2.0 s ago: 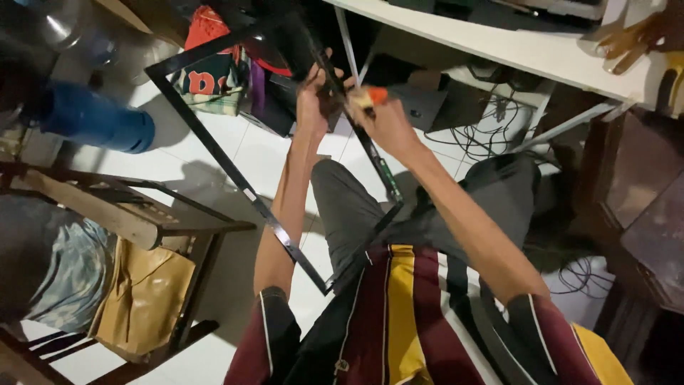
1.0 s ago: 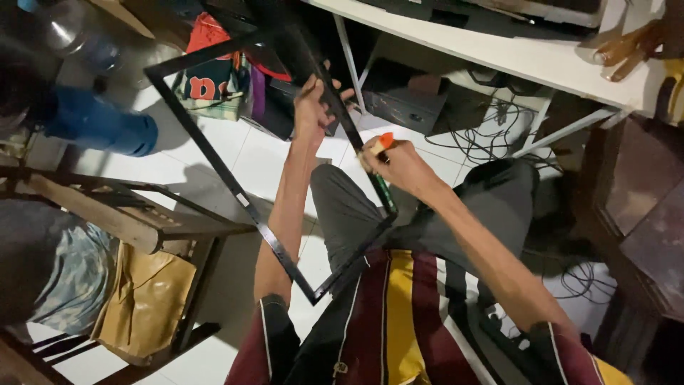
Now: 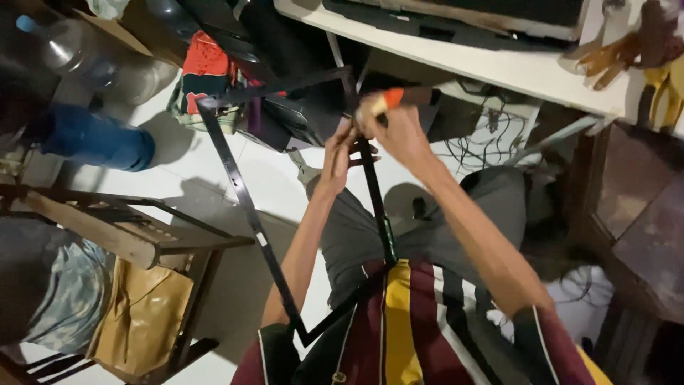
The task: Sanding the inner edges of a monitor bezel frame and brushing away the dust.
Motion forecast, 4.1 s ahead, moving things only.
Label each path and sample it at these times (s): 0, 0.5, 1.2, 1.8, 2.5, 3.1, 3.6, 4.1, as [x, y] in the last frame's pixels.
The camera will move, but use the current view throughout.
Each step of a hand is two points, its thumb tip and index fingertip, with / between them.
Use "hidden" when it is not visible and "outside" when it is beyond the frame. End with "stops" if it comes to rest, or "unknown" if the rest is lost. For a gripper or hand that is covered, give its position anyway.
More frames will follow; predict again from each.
black monitor bezel frame: [301, 198] [308, 204] [299, 203] [299, 206] [296, 226] [289, 214] [292, 206] [319, 196]
paintbrush with orange-tipped handle: [376, 106] [378, 75] [377, 100] [375, 91] [415, 124] [401, 188] [400, 184] [408, 178]
left hand: [355, 127]/[364, 120] [362, 135]/[374, 132] [356, 135]/[366, 127] [352, 133]/[361, 124] [332, 135]/[341, 121] [339, 137]/[336, 112] [326, 119]/[335, 129] [292, 141]/[293, 136]
right hand: [363, 116]/[365, 109] [369, 90]/[367, 82] [360, 116]/[366, 105] [358, 102]/[362, 97] [407, 132]/[402, 137] [379, 194]/[382, 195] [379, 189]/[382, 185] [391, 181]/[395, 176]

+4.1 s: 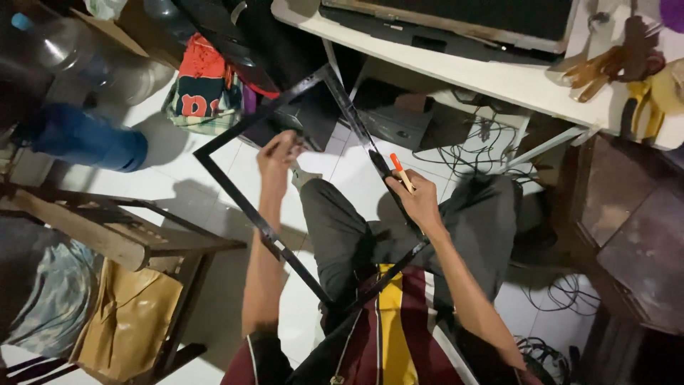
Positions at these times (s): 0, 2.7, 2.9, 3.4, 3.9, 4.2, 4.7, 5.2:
black monitor bezel frame: [315, 192] [338, 196] [335, 211] [328, 207] [335, 206] [326, 214] [332, 209] [332, 205]
paintbrush with orange-tipped handle: [405, 179] [628, 221] stops
left hand: [289, 136]/[291, 131] [328, 102]/[319, 93] [325, 115]/[319, 102] [322, 120]/[312, 110] [335, 111]/[320, 104] [321, 114]/[310, 111] [327, 115]/[319, 113] [327, 107]/[319, 105]
right hand: [388, 180]/[392, 176] outside outside/[679, 330] [620, 131]/[623, 123] [612, 59]/[638, 52] [645, 51]/[662, 50] [656, 68]/[653, 58] [589, 80]/[603, 74]

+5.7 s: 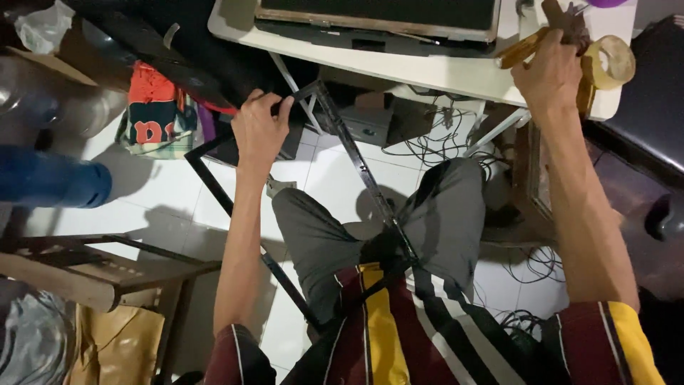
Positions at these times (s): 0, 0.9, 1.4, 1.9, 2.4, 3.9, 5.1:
black monitor bezel frame: [305, 209] [297, 210] [297, 207] [299, 213] [310, 213] [335, 185] [376, 221]
small thin sanding tool: hidden hidden hidden hidden hidden [395, 137] [337, 180]
amber-handled screwdriver: [522, 53] [507, 66] stops
left hand: [287, 101]/[278, 108] [290, 105]/[288, 105] [288, 104]/[283, 105] [291, 105]/[288, 106] [299, 108]/[297, 108] [293, 75]/[296, 80] [288, 173]/[293, 163]
right hand: [524, 61]/[549, 44] [558, 65]/[565, 63] [553, 76]/[546, 58] [550, 72]/[550, 55] [562, 66]/[566, 40] [389, 144]/[393, 139] [340, 187]/[330, 177]

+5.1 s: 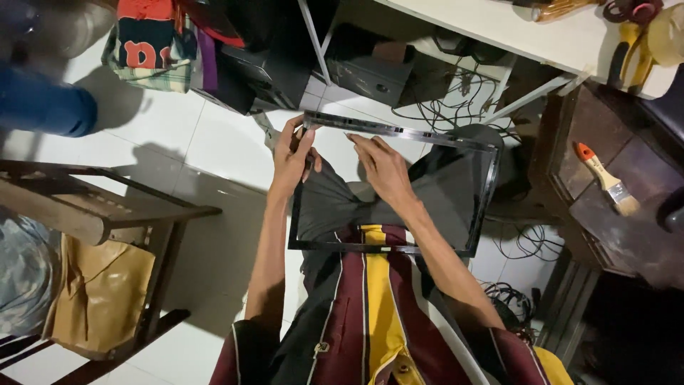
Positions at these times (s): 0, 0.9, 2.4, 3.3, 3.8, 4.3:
black monitor bezel frame: [393, 187] [395, 186] [400, 186] [402, 187] stops
left hand: [306, 129]/[311, 118] [331, 131]/[318, 118] [336, 127]/[323, 116] [336, 126]/[327, 116] stops
right hand: [360, 148]/[350, 136] [354, 142]/[347, 133] [358, 138]/[345, 132] [363, 133]/[348, 133] stops

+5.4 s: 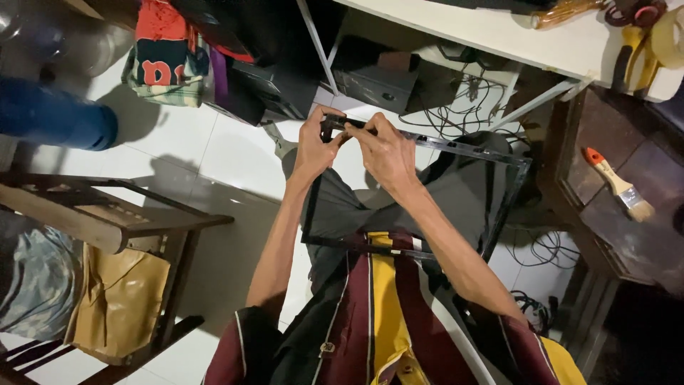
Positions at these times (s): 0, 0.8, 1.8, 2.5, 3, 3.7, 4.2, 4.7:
left hand: [347, 128]/[344, 117] [341, 132]/[346, 115] [338, 128]/[348, 116] [337, 133]/[349, 114] [333, 123]/[346, 109] [335, 120]/[348, 102] [335, 119]/[349, 106] [335, 121]/[347, 109]
right hand: [365, 130]/[348, 131] [360, 139]/[343, 130] [361, 139]/[346, 134] [358, 140]/[345, 135] [352, 137]/[341, 129] [355, 142]/[342, 126] stops

